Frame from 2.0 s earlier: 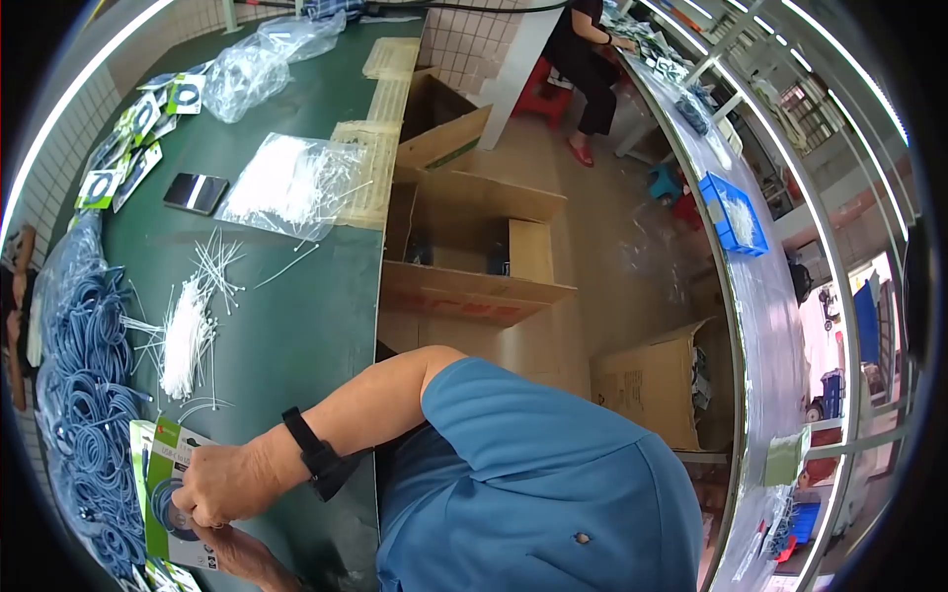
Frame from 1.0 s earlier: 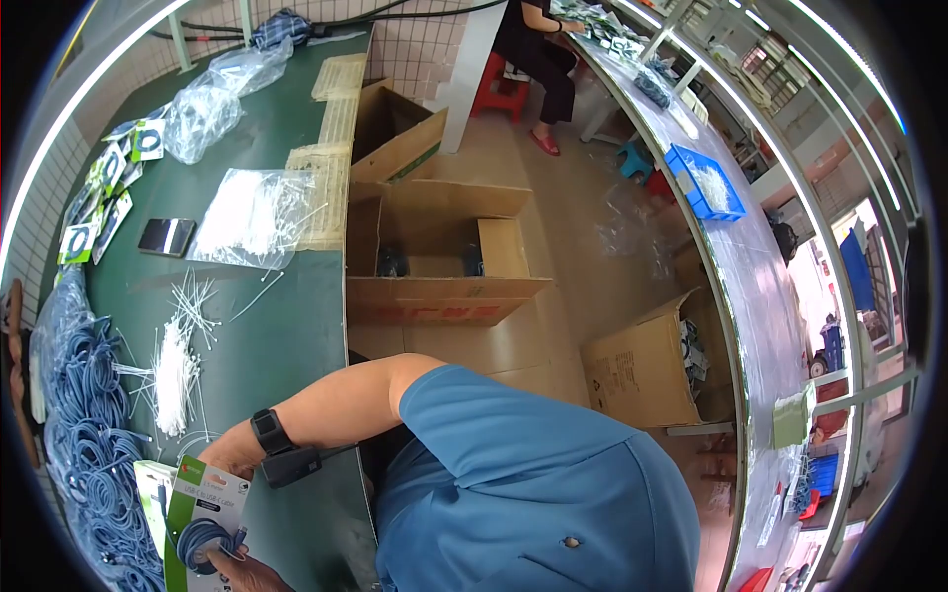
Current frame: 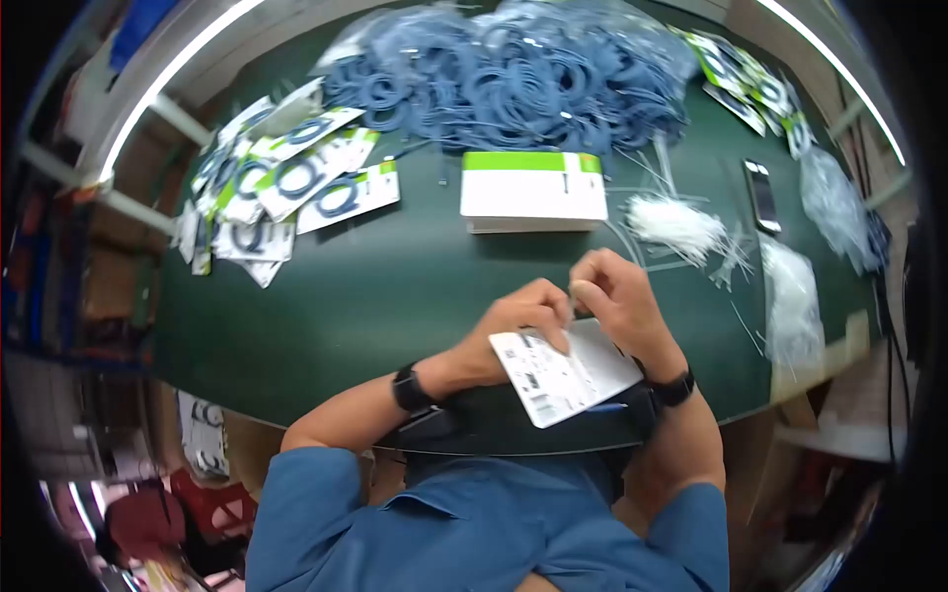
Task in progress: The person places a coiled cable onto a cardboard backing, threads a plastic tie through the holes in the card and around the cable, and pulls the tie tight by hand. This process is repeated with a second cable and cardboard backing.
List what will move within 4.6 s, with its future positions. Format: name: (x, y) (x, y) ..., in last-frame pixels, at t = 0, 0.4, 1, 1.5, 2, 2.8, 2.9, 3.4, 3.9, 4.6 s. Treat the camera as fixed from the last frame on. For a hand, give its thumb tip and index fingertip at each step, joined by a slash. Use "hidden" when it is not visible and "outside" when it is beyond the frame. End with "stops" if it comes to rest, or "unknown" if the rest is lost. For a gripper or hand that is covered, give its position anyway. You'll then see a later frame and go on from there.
green and white cardboard backing card: (564, 371) (537, 350) (552, 264) (564, 281) (565, 295) (553, 290) (554, 291) (548, 296) (552, 282) (556, 278)
coiled blue cable: (604, 407) (595, 383) (544, 261) (553, 277) (545, 304) (550, 306) (549, 306) (544, 313) (545, 294) (552, 291)
white plastic zip tie: hidden hidden (538, 293) (554, 312) (552, 318) (553, 277) (552, 276) (546, 282) (547, 266) (550, 260)
left hand: (560, 366)/(558, 352) (547, 343)/(536, 330) (523, 284)/(531, 271) (495, 257)/(491, 226) (531, 312)/(548, 273) (526, 294)/(541, 287) (528, 295)/(538, 290) (524, 305)/(526, 301) (524, 293)/(530, 286) (523, 291)/(530, 283)
right hand: (576, 287)/(580, 289) (564, 313)/(577, 320) (630, 239)/(623, 235) (604, 266)/(609, 251) (577, 292)/(591, 278) (567, 301)/(572, 283) (566, 303)/(570, 284) (563, 311)/(567, 293) (565, 300)/(569, 286) (579, 286)/(586, 274)

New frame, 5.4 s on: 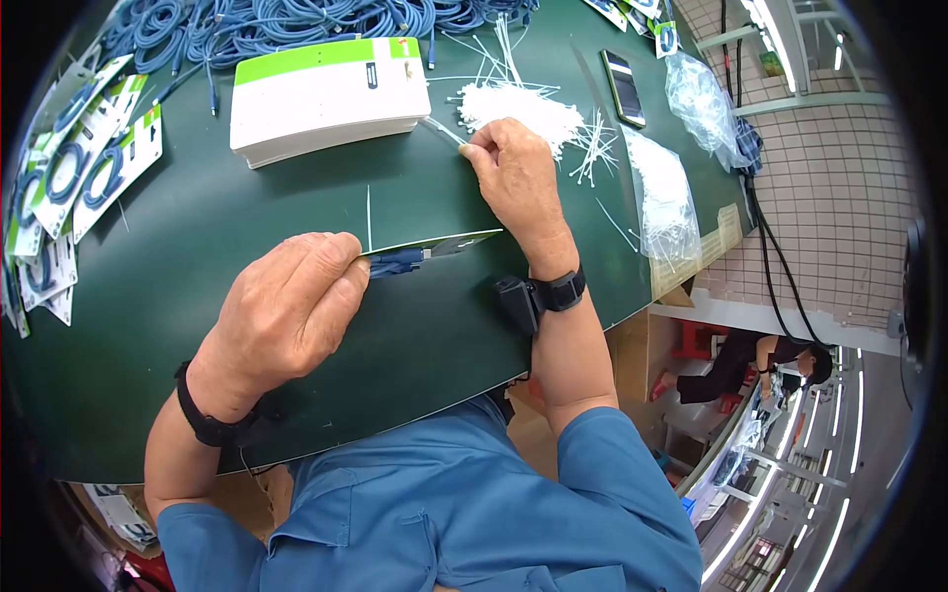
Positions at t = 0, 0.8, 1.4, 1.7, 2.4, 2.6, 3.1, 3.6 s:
white plastic zip tie: (369, 219) (392, 221) (397, 221) (397, 220) (397, 220) (389, 219) (373, 218) (365, 218)
white plastic zip tie: (449, 135) (444, 135) (442, 136) (448, 138) (440, 149) (456, 137) (441, 147) (432, 154)
left hand: (349, 273)/(348, 268) (361, 273)/(365, 271) (360, 270)/(369, 269) (363, 268)/(370, 269) (362, 267)/(371, 266) (358, 269)/(364, 264) (355, 267)/(351, 266) (353, 271)/(349, 267)
right hand: (467, 148)/(480, 147) (458, 147)/(473, 148) (461, 145)/(471, 144) (468, 144)/(478, 143) (462, 155)/(474, 156) (460, 154)/(471, 153) (456, 159)/(471, 158) (451, 162)/(465, 159)

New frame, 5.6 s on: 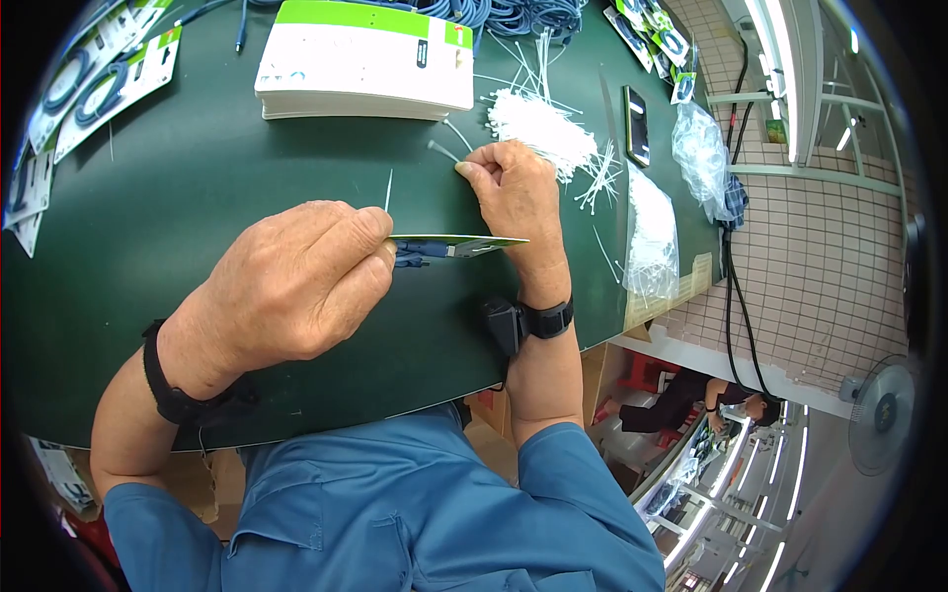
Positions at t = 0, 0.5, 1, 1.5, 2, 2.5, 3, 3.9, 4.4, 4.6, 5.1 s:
green and white cardboard backing card: hidden (429, 250) (443, 290) (438, 276) (439, 271) (440, 271) (438, 272) (428, 296) (383, 286) (372, 279) (371, 279)
coiled blue cable: hidden (420, 263) (435, 302) (428, 288) (428, 284) (428, 285) (428, 286) (411, 308) (367, 286) (364, 279) (368, 273)
white plastic zip tie: hidden (405, 206) (430, 245) (423, 237) (425, 241) (425, 245) (417, 273) (405, 324) (382, 317) (379, 310) (387, 306)
white plastic zip tie: (449, 155) (494, 163) (464, 188) (436, 194) (424, 193) (419, 209) (418, 263) (424, 263) (389, 196) (378, 202) (385, 198)
right hand: (466, 167)/(476, 163) (493, 151)/(497, 152) (465, 166)/(457, 172) (439, 180)/(434, 178) (429, 179)/(428, 180) (419, 194)/(419, 196) (424, 226)/(410, 220) (401, 242)/(389, 229) (405, 240)/(403, 193) (381, 257)/(372, 204) (383, 252)/(373, 208)

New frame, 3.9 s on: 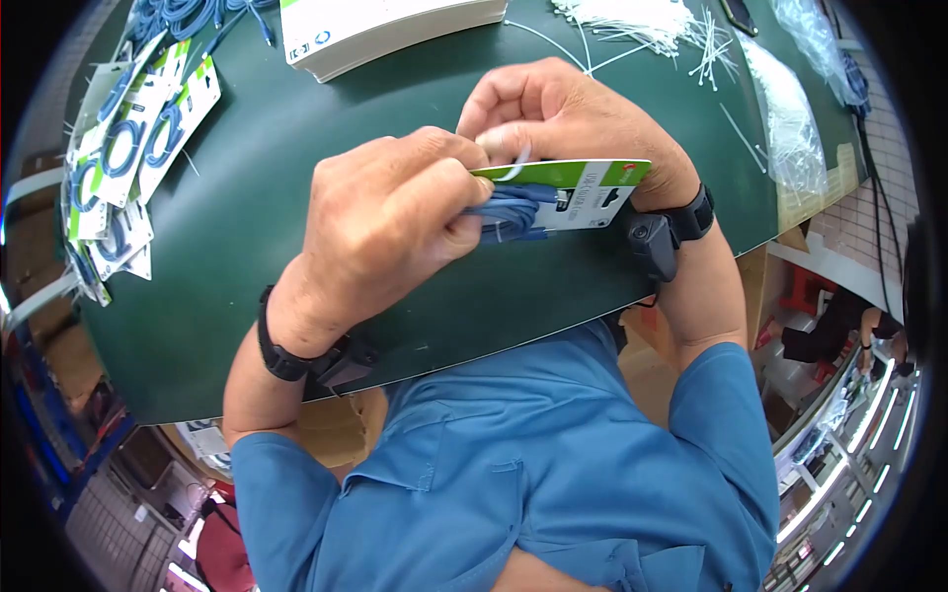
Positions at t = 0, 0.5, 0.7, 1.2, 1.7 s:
green and white cardboard backing card: (526, 198) (479, 199) (463, 194) stops
coiled blue cable: (504, 215) (461, 203) (455, 196) (460, 188) (463, 192)
white plastic zip tie: (499, 234) (485, 233) (478, 225) (489, 220) (491, 226)
white plastic zip tie: (517, 164) (456, 104) (445, 113) stops
left hand: (460, 196)/(462, 188) (434, 179)/(426, 158) (436, 171)/(424, 152) (432, 167)/(432, 153) (436, 169)/(439, 154)
right hand: (481, 146)/(470, 138) (482, 142)/(462, 95) (471, 169)/(436, 117) (472, 164)/(441, 120) (470, 167)/(441, 123)

